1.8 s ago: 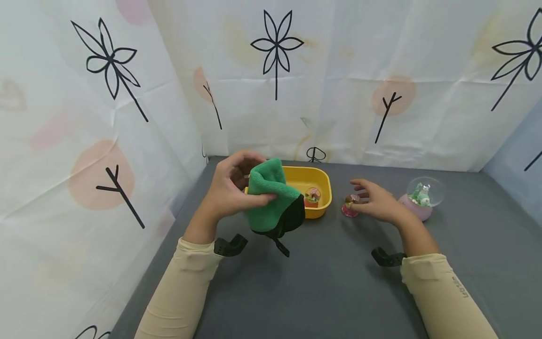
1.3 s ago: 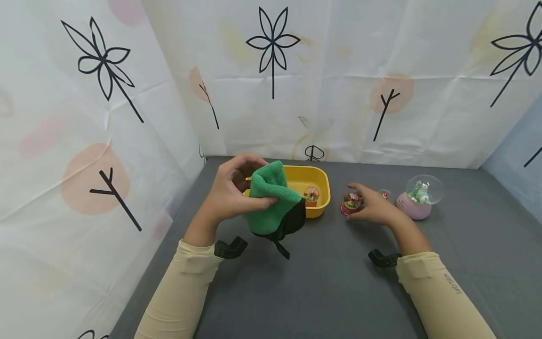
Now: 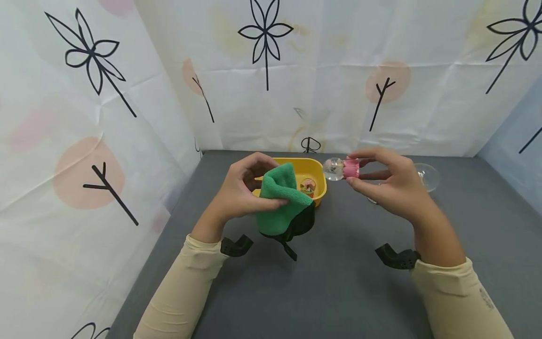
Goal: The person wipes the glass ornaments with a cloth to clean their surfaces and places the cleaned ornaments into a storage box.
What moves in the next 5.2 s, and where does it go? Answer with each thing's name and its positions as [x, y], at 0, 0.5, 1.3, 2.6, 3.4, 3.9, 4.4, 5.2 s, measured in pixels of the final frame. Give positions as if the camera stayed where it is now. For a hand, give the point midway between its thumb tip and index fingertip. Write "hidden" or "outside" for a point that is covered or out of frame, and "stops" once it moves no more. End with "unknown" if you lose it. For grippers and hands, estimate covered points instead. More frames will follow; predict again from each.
green and black cleaning cloth: [285, 202] [296, 213] [301, 214] [299, 213] [307, 215] [301, 214] [305, 213] [305, 213]
small snow globe with bright pink base: [341, 169] [321, 186] [311, 190] [305, 186] [312, 190] [306, 189] [311, 190] [314, 192]
left hand: [280, 188] [291, 197] [297, 196] [292, 190] [300, 198] [293, 193] [298, 195] [302, 199]
right hand: [349, 172] [332, 190] [320, 196] [319, 192] [321, 186] [323, 189] [322, 195] [322, 181]

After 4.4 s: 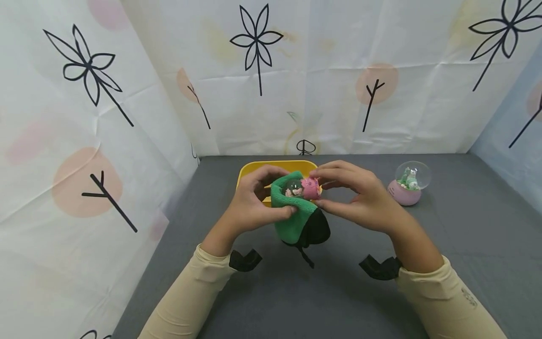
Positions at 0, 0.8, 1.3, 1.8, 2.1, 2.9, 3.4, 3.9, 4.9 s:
small snow globe with bright pink base: [303, 189] [306, 192] [303, 189] [304, 189] [304, 190] [303, 190] [320, 185] [343, 176] [322, 185]
right hand: [314, 194] [314, 181] [316, 181] [317, 194] [318, 195] [317, 193] [323, 174] [341, 162] [318, 187]

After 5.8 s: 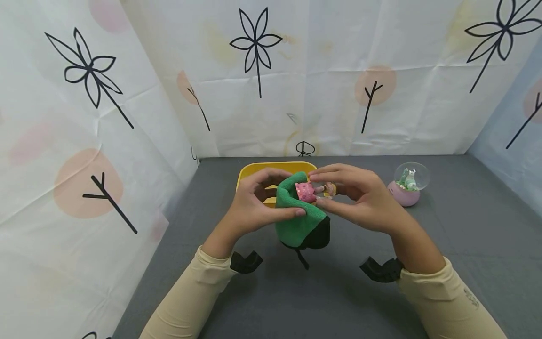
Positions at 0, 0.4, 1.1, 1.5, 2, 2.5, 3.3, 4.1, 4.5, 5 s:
small snow globe with bright pink base: [316, 191] [312, 190] [309, 191] [309, 196] stops

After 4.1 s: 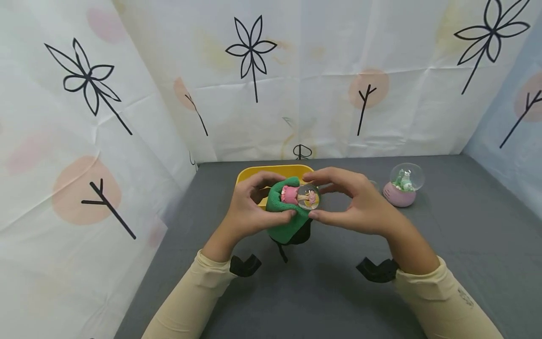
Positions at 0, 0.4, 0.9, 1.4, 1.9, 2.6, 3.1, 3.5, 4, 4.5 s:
green and black cleaning cloth: [288, 214] [288, 213] [292, 215] [289, 211] [264, 201] [243, 195] [228, 191] [228, 192] [231, 192] [237, 195]
small snow globe with bright pink base: [301, 196] [302, 196] [300, 198] [312, 188] [311, 186] [281, 188] [275, 191] stops
left hand: [288, 199] [289, 199] [290, 201] [283, 195] [257, 185] [235, 177] [219, 173] [222, 173] [225, 174] [233, 177]
right hand: [309, 200] [306, 203] [308, 201] [319, 183] [313, 185] [275, 186] [270, 186] [270, 187] [285, 181] [339, 176]

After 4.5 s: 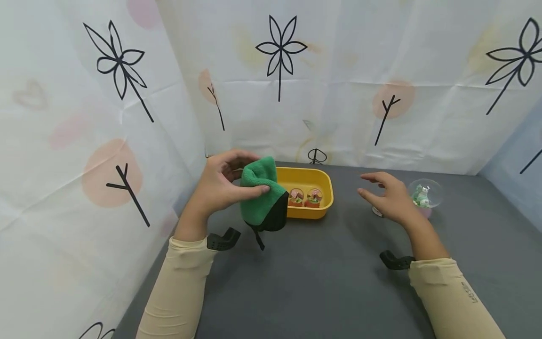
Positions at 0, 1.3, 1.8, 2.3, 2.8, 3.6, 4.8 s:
green and black cleaning cloth: [263, 195] [275, 202] [278, 204] [280, 205] [287, 210] [309, 229] [316, 230]
small snow globe with white base and red figure: [379, 209] [384, 204] [376, 207] [373, 205] [364, 183] [336, 214] [333, 206]
left hand: [261, 177] [274, 185] [277, 187] [278, 189] [286, 195] [313, 216] [324, 200]
right hand: [359, 185] [381, 199] [374, 209] [369, 202] [367, 188] [344, 222] [344, 218]

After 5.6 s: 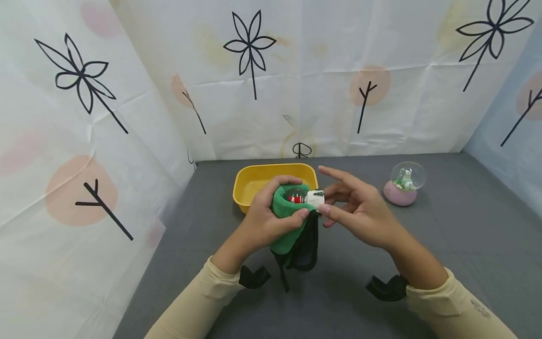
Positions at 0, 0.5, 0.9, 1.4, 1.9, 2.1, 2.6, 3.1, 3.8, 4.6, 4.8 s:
small snow globe with white base and red figure: [306, 199] [303, 198] [304, 200] [305, 202] [312, 210] [309, 206] [303, 202] [305, 201] [310, 205] [352, 190] [344, 190]
right hand: [318, 194] [315, 199] [316, 212] [318, 208] [321, 196] [321, 200] [321, 212] [319, 208] [322, 206] [336, 196] [329, 197]

